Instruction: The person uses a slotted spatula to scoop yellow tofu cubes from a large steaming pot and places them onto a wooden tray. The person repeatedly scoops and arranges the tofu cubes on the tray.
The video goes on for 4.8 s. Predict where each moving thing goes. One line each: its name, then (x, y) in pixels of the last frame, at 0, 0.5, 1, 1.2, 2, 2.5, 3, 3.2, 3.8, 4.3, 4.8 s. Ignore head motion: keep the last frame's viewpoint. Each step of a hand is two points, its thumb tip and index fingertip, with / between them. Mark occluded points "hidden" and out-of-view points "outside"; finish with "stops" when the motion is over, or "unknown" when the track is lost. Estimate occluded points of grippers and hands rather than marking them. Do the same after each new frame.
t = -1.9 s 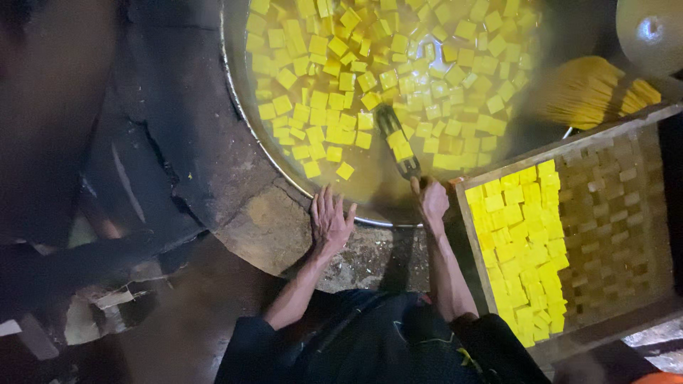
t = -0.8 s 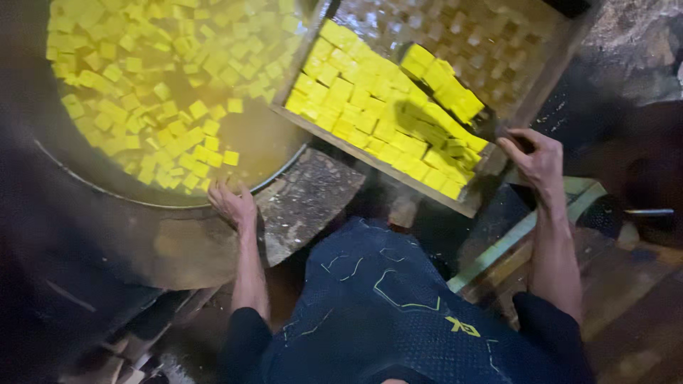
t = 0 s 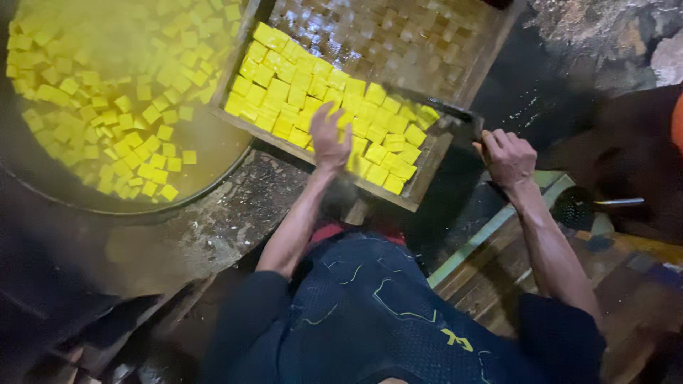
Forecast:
black slotted spatula: (438, 109) (500, 107) (331, 75) (198, 113) (181, 127) (136, 122) (169, 128) (179, 130) (154, 53) (327, 31) (322, 35)
row of yellow tofu cubes: (400, 107) (385, 102) hidden hidden hidden hidden hidden hidden hidden hidden hidden
row of yellow tofu cubes: hidden hidden hidden hidden hidden hidden (182, 127) (185, 124) (157, 33) (316, 14) (301, 31)
left hand: (349, 123)/(341, 108) (429, 122)/(427, 110) (215, 142)/(204, 135) (174, 161)/(156, 154) (198, 166)/(191, 166) (198, 166)/(192, 166) (198, 169)/(193, 169) (195, 171)/(188, 171) (188, 177)/(173, 174) (230, 146)/(214, 137) (285, 133)/(264, 113)
right hand: (474, 145)/(486, 135) (507, 165)/(517, 163) (361, 136)/(365, 133) (250, 139)/(257, 131) (191, 134)/(206, 126) (144, 124)/(154, 115) (194, 138)/(209, 135) (191, 141)/(207, 139) (204, 98)/(208, 99) (361, 55)/(374, 52) (355, 69)/(360, 61)

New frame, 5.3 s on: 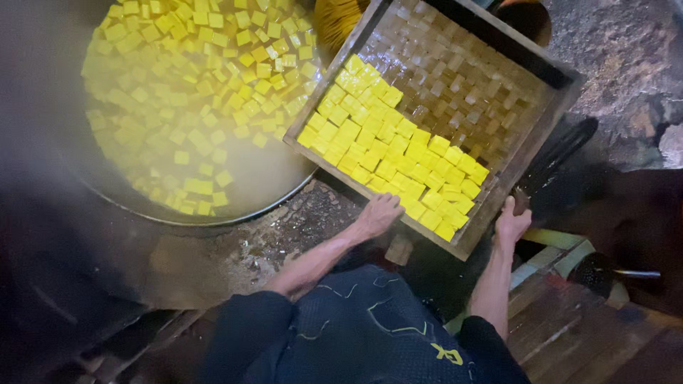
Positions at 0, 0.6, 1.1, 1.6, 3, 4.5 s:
black slotted spatula: (552, 162) (459, 153) (384, 146) (251, 161) (207, 147) (421, 129)
row of yellow tofu cubes: hidden hidden hidden hidden (200, 145) (410, 117)
left hand: (398, 216)/(402, 211) (374, 226)/(381, 224) (265, 174)/(262, 173) (231, 189)/(217, 187) (236, 191)/(225, 187) (261, 191)/(251, 183)
right hand: (513, 184)/(520, 191) (478, 222)/(475, 215) (388, 180)/(386, 175) (259, 168)/(278, 171) (233, 162)/(246, 160) (459, 165)/(466, 160)

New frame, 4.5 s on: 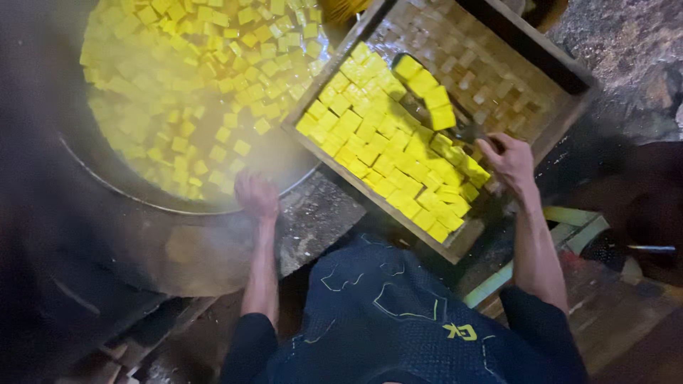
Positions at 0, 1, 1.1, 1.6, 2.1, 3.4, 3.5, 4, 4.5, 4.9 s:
black slotted spatula: (438, 105) (490, 148) (508, 136) (315, 105) (242, 131) (208, 114) (200, 107) (295, 90) (422, 75) (425, 58)
row of yellow tofu cubes: (427, 92) (445, 131) hidden hidden hidden hidden hidden hidden hidden hidden
row of yellow tofu cubes: hidden hidden hidden hidden hidden (211, 105) (205, 98) (291, 75) (416, 62) (388, 48)
left hand: (273, 175)/(262, 168) (457, 140)/(454, 118) (466, 133)/(464, 116) (271, 161)/(251, 152) (244, 178)/(224, 172) (256, 188)/(241, 182) (254, 189)/(241, 184) (247, 202)/(232, 195) (357, 167)/(345, 150) (339, 175)/(327, 162)
right hand: (478, 142)/(485, 136) (513, 190)/(526, 184) (522, 182)/(535, 178) (353, 153)/(353, 152) (251, 138)/(268, 137) (218, 129)/(232, 136) (213, 127)/(226, 137) (344, 141)/(345, 139) (448, 107)/(455, 107) (437, 97)/(451, 91)

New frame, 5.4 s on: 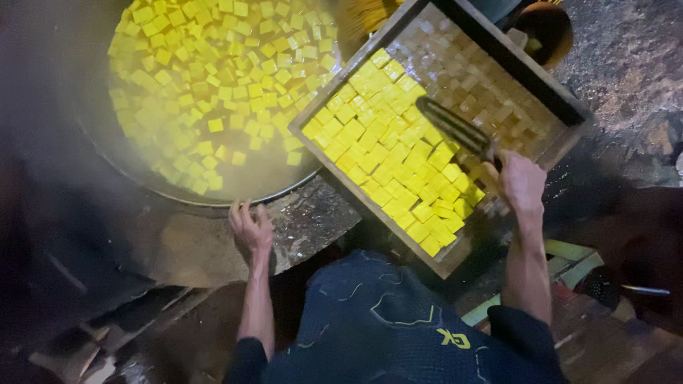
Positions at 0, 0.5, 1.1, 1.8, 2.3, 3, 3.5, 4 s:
black slotted spatula: (459, 130) (254, 134) (237, 114) (225, 126) (236, 128) (225, 63) (415, 113) (478, 126)
row of yellow tofu cubes: hidden hidden hidden (232, 124) (239, 118) (225, 48) (403, 92) (446, 111)
left hand: (262, 206)/(248, 198) (254, 176)/(238, 168) (258, 180)/(246, 174) (259, 182)/(248, 176) (263, 189)/(252, 182) (258, 183)/(246, 176) (257, 191)/(247, 181) (322, 158)/(315, 146)
right hand: (489, 168)/(503, 164) (289, 153)/(303, 158) (242, 119)/(258, 114) (252, 145)/(263, 148) (235, 136)/(247, 155) (236, 103)/(247, 103) (437, 163)/(449, 157) (483, 183)/(491, 168)

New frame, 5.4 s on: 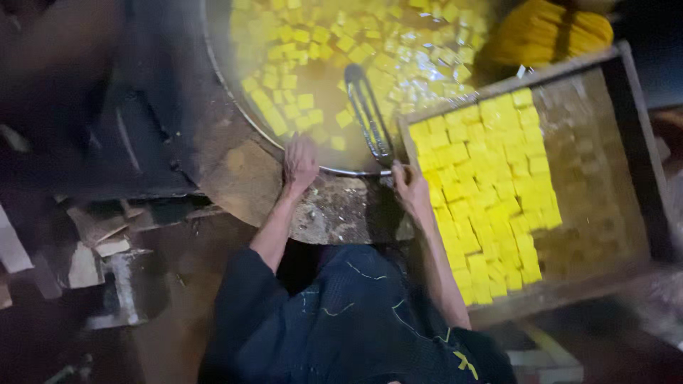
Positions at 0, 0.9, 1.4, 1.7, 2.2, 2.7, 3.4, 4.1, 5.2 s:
black slotted spatula: (369, 119) (360, 95) (315, 85) (282, 38) (337, 90) (262, 33) (252, 26) outside (341, 81)
left hand: (323, 145)/(315, 128) (331, 155)/(316, 138) (330, 153)/(318, 139) (329, 156)/(317, 140) (317, 158)/(320, 148) (293, 153)/(271, 129) (289, 151)/(266, 129) (289, 154)/(266, 132) (292, 157)/(274, 134)
right hand: (395, 167)/(397, 174) (363, 108)/(376, 116) (330, 103)/(341, 107) (303, 65)/(314, 74) (353, 118)/(364, 131) (288, 65)/(277, 57) (265, 49)/(266, 48) outside/(267, 0) (340, 90)/(347, 103)

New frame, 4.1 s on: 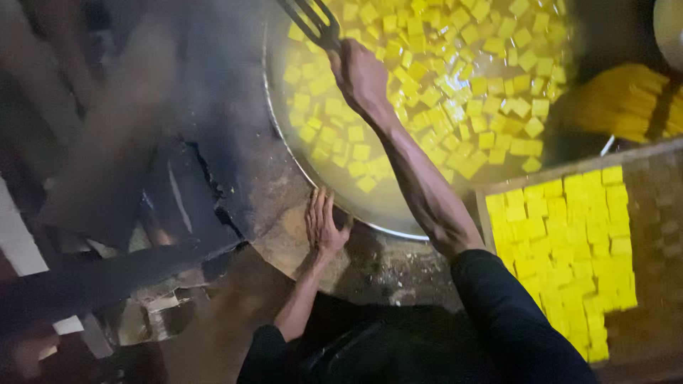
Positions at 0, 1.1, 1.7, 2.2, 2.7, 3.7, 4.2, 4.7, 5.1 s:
black slotted spatula: (311, 18) (407, 132) (400, 152) (392, 149) (376, 137) (378, 134) (429, 104) (620, 320) (647, 260)
row of yellow tofu cubes: hidden hidden (405, 158) (387, 142) (370, 136) (371, 124) (424, 92) (634, 318) (652, 252)
left hand: (351, 214)/(329, 191) (354, 216)/(336, 191) (355, 214)/(338, 189) (356, 212)/(339, 188) (355, 215)/(339, 191) (353, 214)/(338, 191) (350, 206)/(331, 181) (378, 217)/(371, 199) (492, 251)/(496, 235)
right hand: (334, 58)/(344, 57) (406, 145)/(410, 155) (419, 193)/(425, 193) (405, 170)/(414, 171) (395, 156)/(403, 150) (393, 162)/(400, 163) (460, 176)/(457, 169) outside/(624, 381) (647, 310)/(643, 304)

